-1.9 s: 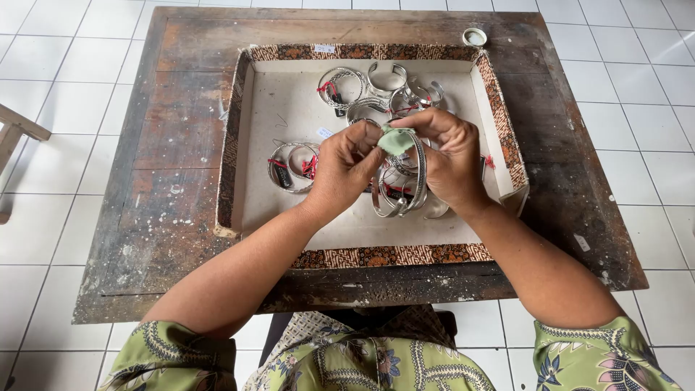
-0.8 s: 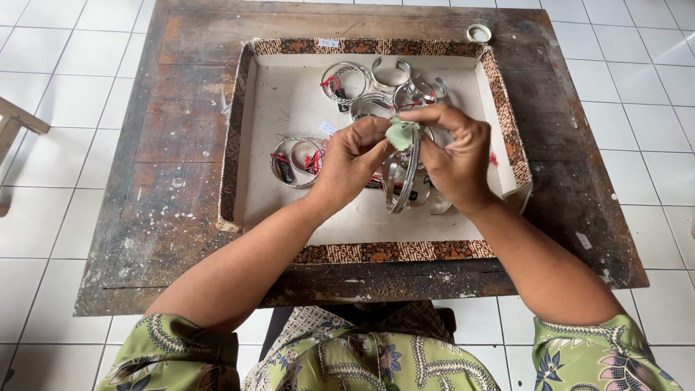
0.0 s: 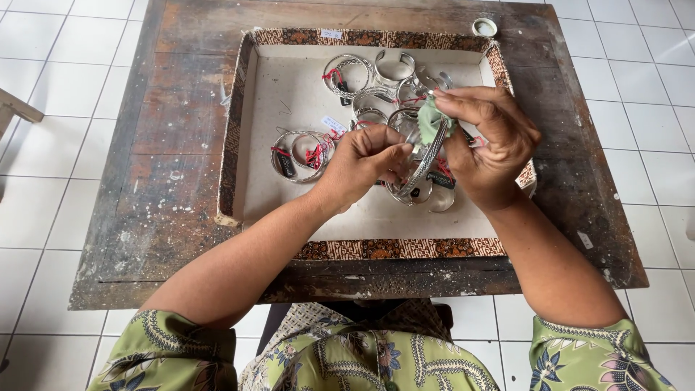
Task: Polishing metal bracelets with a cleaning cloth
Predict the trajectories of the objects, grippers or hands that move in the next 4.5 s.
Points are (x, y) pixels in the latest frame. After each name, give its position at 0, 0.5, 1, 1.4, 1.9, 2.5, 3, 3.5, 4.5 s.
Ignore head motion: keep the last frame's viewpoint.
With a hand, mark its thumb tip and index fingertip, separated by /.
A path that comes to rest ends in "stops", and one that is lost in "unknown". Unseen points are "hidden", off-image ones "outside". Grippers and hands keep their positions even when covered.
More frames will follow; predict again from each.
green polishing cloth: (431, 119) (401, 128) (427, 115) (399, 128) (409, 123) (417, 115) (427, 107) (420, 120) (404, 122)
silver ridged bangle: (421, 159) (405, 162) (417, 155) (402, 160) (406, 151) (412, 143) (413, 140) (401, 148) (407, 154)
left hand: (409, 148)/(410, 150) (393, 133)/(392, 139) (405, 158)/(404, 166) (402, 148)/(397, 148) (402, 160)/(402, 153) (404, 159)/(403, 155) (406, 165)/(404, 165) (407, 167)/(404, 168) (402, 143)/(397, 148)
right hand: (442, 111)/(436, 104) (394, 125)/(400, 112) (438, 110)/(432, 101) (406, 125)/(400, 117) (411, 119)/(408, 111) (414, 111)/(417, 103) (424, 105)/(426, 98) (422, 101)/(420, 100) (400, 123)/(404, 118)

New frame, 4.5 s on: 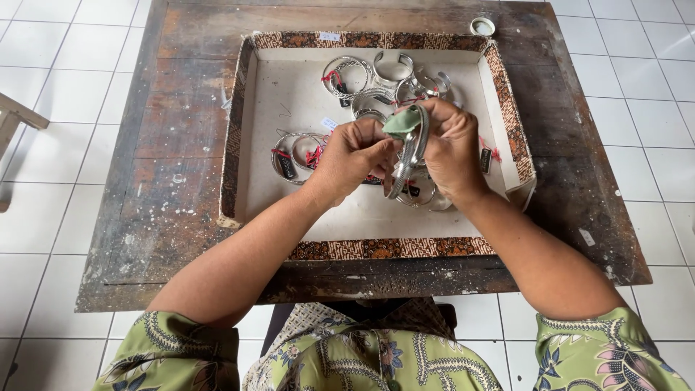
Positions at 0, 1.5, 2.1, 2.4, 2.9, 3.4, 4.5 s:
green polishing cloth: (403, 122) (409, 120) (413, 123) (412, 127) (384, 141) (404, 132) (423, 160)
silver ridged bangle: (406, 153) (409, 157) (403, 159) (404, 156) (381, 171) (388, 149) (390, 163)
left hand: (402, 142)/(397, 148) (408, 146)/(405, 150) (402, 136)/(410, 124) (415, 162)/(421, 115) (385, 188)/(378, 116) (385, 167)/(376, 122) (379, 169)/(379, 177)
right hand: (399, 123)/(403, 117) (418, 109)/(415, 107) (429, 115)/(414, 109) (420, 118)/(406, 115) (383, 135)/(381, 130) (402, 120)/(399, 115) (415, 167)/(408, 157)

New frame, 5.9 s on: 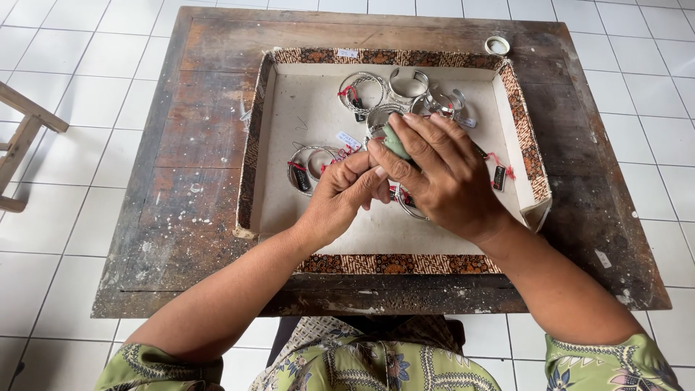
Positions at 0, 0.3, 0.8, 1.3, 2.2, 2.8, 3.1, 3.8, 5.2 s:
green polishing cloth: (395, 142) (424, 138) (443, 120) (408, 134) (433, 125) (424, 131) (440, 120) (428, 134) (426, 143)
silver ridged bangle: (389, 161) (404, 154) (421, 143) (402, 158) (413, 148) (409, 159) (418, 153) (408, 150) (404, 152)
left hand: (386, 169)/(394, 181) (393, 174)/(400, 185) (401, 181)/(413, 189) (391, 172)/(401, 187) (400, 176)/(411, 186) (404, 188)/(406, 203) (409, 190)/(417, 203) (392, 172)/(404, 181) (393, 172)/(405, 187)
right hand: (389, 165)/(371, 142) (420, 140)/(406, 127) (437, 117)/(422, 117) (408, 148)/(394, 131) (433, 116)/(417, 108) (405, 128)/(394, 125) (423, 116)/(412, 108) (421, 133)/(408, 117) (420, 139)/(406, 116)

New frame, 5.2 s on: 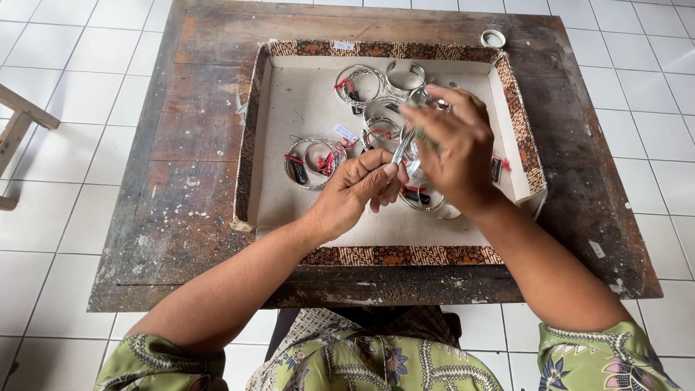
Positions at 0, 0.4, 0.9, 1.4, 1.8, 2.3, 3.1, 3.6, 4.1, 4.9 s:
green polishing cloth: (426, 136) (421, 120) (417, 142) (384, 147) (417, 117) (410, 138) (405, 133) (436, 96) (426, 111) (424, 138)
silver ridged bangle: (404, 144) (415, 155) (423, 166) (401, 143) (412, 156) (419, 165) (418, 156) (418, 150) (412, 154) (391, 136)
left hand: (394, 165)/(405, 179) (402, 179)/(408, 190) (418, 207)/(416, 209) (393, 174)/(400, 193) (398, 178)/(409, 194) (412, 205)/(412, 208) (395, 175)/(410, 186) (402, 184)/(410, 189) (408, 188)/(412, 196) (376, 140)/(385, 129)
right hand: (420, 132)/(406, 109) (423, 132)/(406, 114) (401, 136)/(388, 123) (382, 181)/(368, 147) (421, 138)/(402, 118) (406, 130)/(389, 124) (398, 161)/(383, 138) (442, 112)/(426, 93) (432, 123)/(411, 111) (419, 136)/(408, 117)

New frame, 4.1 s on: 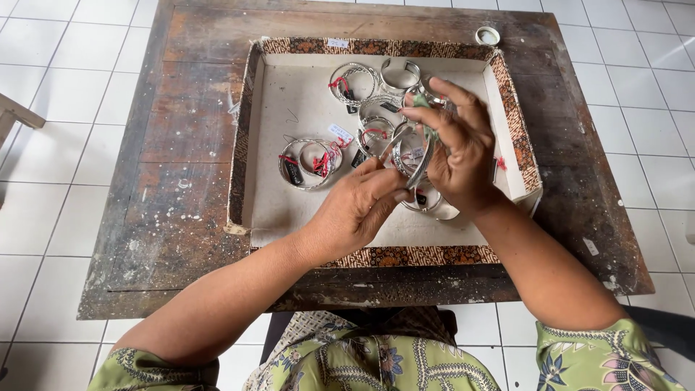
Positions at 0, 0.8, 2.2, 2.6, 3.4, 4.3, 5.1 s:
green polishing cloth: (424, 111) (421, 138) (459, 121) (444, 134) (425, 152) (419, 96) (385, 119)
silver ridged bangle: (409, 155) (388, 137) (418, 154) (418, 154) (418, 154) (418, 154) hidden
silver multi-band bracelet with red string and tag: (381, 111) (381, 111) (375, 91) (394, 115) (395, 127) (390, 110) (378, 106)
left hand: (406, 190)/(410, 198) (373, 141)/(382, 129) (369, 93)/(363, 96) (382, 122)/(383, 120) (406, 170)/(380, 137) (405, 130)/(375, 76) (401, 129)/(365, 75)
right hand: (430, 124)/(408, 111) (417, 136)/(405, 117) (453, 125)/(449, 117) (438, 118)/(426, 113) (408, 139)/(408, 134) (419, 81)/(413, 78) (400, 108)/(387, 96)

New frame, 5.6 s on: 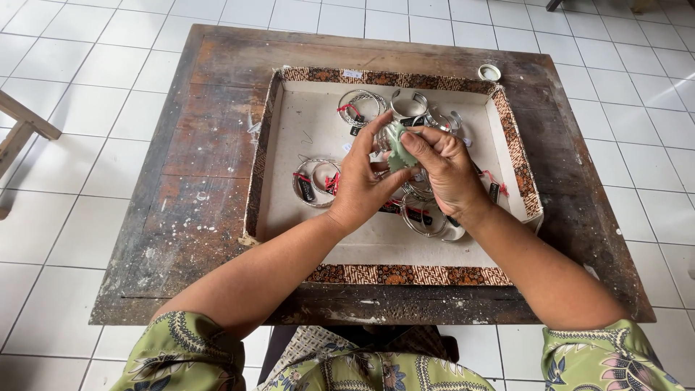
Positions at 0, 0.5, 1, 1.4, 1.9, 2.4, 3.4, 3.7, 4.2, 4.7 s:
green polishing cloth: (400, 149) (402, 152) (401, 157) (388, 157) (392, 161) (394, 153) (398, 158) (393, 153) (400, 157) (393, 150)
silver multi-band bracelet with red string and tag: (389, 141) (391, 140) (387, 144) (379, 146) (378, 142) (378, 131) (382, 135) (381, 125) stops
left hand: (416, 169)/(388, 112) (407, 167)/(387, 104) (373, 133)/(383, 125) (367, 135)/(376, 129) (385, 140)/(380, 120) (385, 137)/(375, 102) (389, 151)/(386, 104) (363, 132)/(357, 93) (391, 149)/(384, 102) (372, 134)/(369, 98)
right hand: (402, 134)/(391, 133) (404, 136)/(393, 146) (404, 141)/(401, 158) (388, 155)/(383, 152) (390, 153)/(386, 151) (397, 144)/(387, 144) (403, 150)/(392, 152) (398, 150)/(384, 149) (408, 146)/(396, 150) (395, 147)/(383, 146)

